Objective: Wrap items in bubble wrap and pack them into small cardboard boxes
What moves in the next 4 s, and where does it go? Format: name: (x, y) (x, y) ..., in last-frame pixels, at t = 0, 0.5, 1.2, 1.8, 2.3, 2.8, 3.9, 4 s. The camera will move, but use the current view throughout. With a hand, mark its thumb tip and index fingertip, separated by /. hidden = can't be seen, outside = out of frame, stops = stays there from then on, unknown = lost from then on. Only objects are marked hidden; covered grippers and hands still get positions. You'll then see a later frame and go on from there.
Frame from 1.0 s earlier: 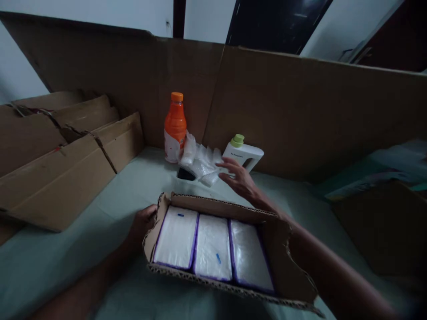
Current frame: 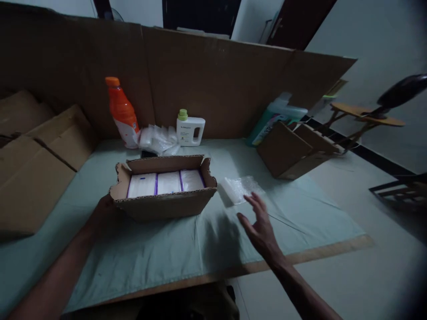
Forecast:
cardboard box with white and purple packs: hidden (167, 170) (169, 173) (169, 173) (169, 173) (178, 166) (178, 169) (176, 171)
long bubble wrap sheet: (242, 188) (242, 188) (193, 229) (186, 225) (177, 223) stops
right hand: (239, 212)/(243, 196) (195, 191)/(195, 175) (194, 248)/(193, 228) (209, 222)/(210, 216) (211, 205)/(214, 191) (199, 187)/(200, 183) (200, 193)/(201, 179) (198, 196)/(197, 183)

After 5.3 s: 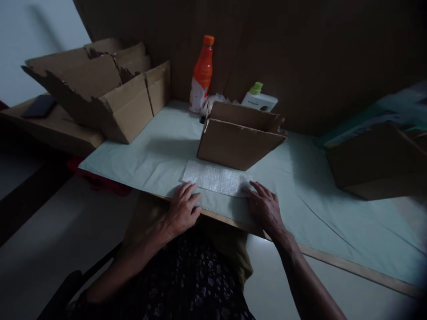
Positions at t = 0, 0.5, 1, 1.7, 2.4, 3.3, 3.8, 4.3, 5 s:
cardboard box with white and purple packs: (237, 138) (237, 138) (237, 138) (237, 138) (237, 138) (237, 138) (237, 138) (237, 138) (244, 145)
long bubble wrap sheet: (218, 179) (218, 179) (218, 179) (223, 185) (217, 196) (242, 125) (243, 126) (248, 128) (245, 139)
left hand: (197, 204)/(201, 195) (203, 195)/(207, 186) (208, 201)/(210, 190) (192, 177)/(188, 178) (196, 187)/(200, 194) (219, 117)/(217, 123) (225, 112)/(226, 108) (244, 116)/(239, 119) (224, 147)/(213, 124)
right hand: (252, 197)/(242, 190) (246, 202)/(238, 192) (254, 205)/(250, 199) (257, 194)/(256, 193) (253, 199)/(242, 195) (280, 127)/(268, 130) (282, 124)/(279, 129) (274, 120)/(267, 127) (258, 163)/(260, 156)

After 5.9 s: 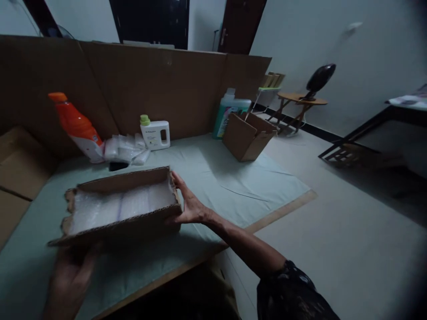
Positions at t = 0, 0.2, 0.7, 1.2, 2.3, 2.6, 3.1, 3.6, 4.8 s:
cardboard box with white and purple packs: (120, 212) (185, 187) (291, 172) (282, 164) (284, 161) (283, 163) (272, 161) stops
long bubble wrap sheet: (120, 205) (185, 179) hidden hidden hidden hidden hidden hidden hidden
right hand: (165, 227)/(171, 168) (209, 206)/(224, 163) (300, 182)/(343, 172) (286, 177)/(325, 170) (233, 164)/(235, 156) (231, 161)/(236, 155) (220, 163)/(224, 157) (146, 180)/(144, 174) (145, 190)/(146, 183)

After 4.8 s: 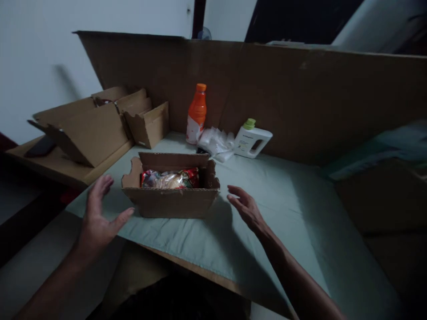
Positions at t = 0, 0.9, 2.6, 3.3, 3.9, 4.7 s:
cardboard box with red snack packet: (171, 187) (220, 179) hidden (221, 170) (223, 167) (227, 164)
small bubble wrap sheet: hidden hidden (275, 193) (275, 193) (281, 207) (241, 223)
right hand: (227, 193)/(225, 186) (250, 160)/(247, 161) (231, 213)/(235, 198) (245, 203)/(242, 191) (261, 205)/(256, 207) (251, 198)/(252, 187)

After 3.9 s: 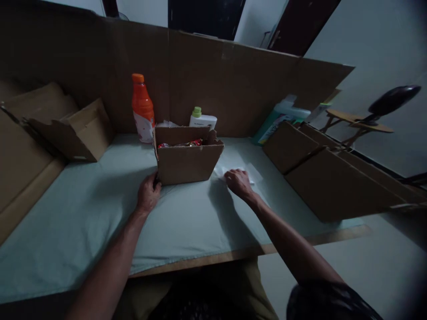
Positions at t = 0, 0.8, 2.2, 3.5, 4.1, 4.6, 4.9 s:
small bubble wrap sheet: (239, 175) (216, 200) (208, 240) (196, 224) (201, 226) (193, 222) (194, 237)
left hand: (159, 182)/(159, 171) (161, 182)/(157, 170) (179, 197)/(186, 194) (196, 253)/(198, 240) (195, 244)/(196, 231) (184, 236)/(179, 219) (193, 238)/(181, 214)
right hand: (226, 178)/(222, 182) (217, 176)/(215, 166) (223, 284)/(211, 276) (207, 250)/(200, 248) (208, 242)/(201, 237) (202, 229)/(196, 223) (205, 246)/(200, 221)

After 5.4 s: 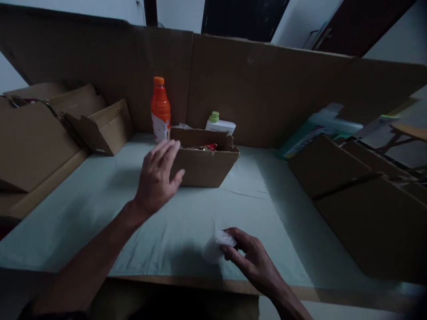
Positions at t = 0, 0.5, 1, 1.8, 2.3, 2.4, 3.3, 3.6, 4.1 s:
cardboard box with red snack packet: (202, 159) (200, 155) (197, 156) (236, 168) (211, 204) (210, 202) (315, 170) (313, 172) (312, 167)
small bubble wrap sheet: (219, 244) (246, 151) (218, 164) (232, 197) (243, 225) (243, 224) hidden hidden hidden
left hand: (180, 172)/(182, 149) (172, 175)/(178, 171) (173, 175)/(178, 170) (202, 186)/(196, 166) (178, 222)/(170, 204) (180, 225)/(169, 208) (254, 212)/(259, 196) (292, 201)/(287, 176) (300, 197)/(288, 175)
right hand: (221, 242)/(221, 242) (253, 151)/(264, 143) (223, 158)/(222, 162) (249, 192)/(252, 188) (246, 268)/(260, 213) (249, 271)/(260, 207) (295, 210)/(304, 199) (284, 213)/(285, 203) (282, 215)/(286, 203)

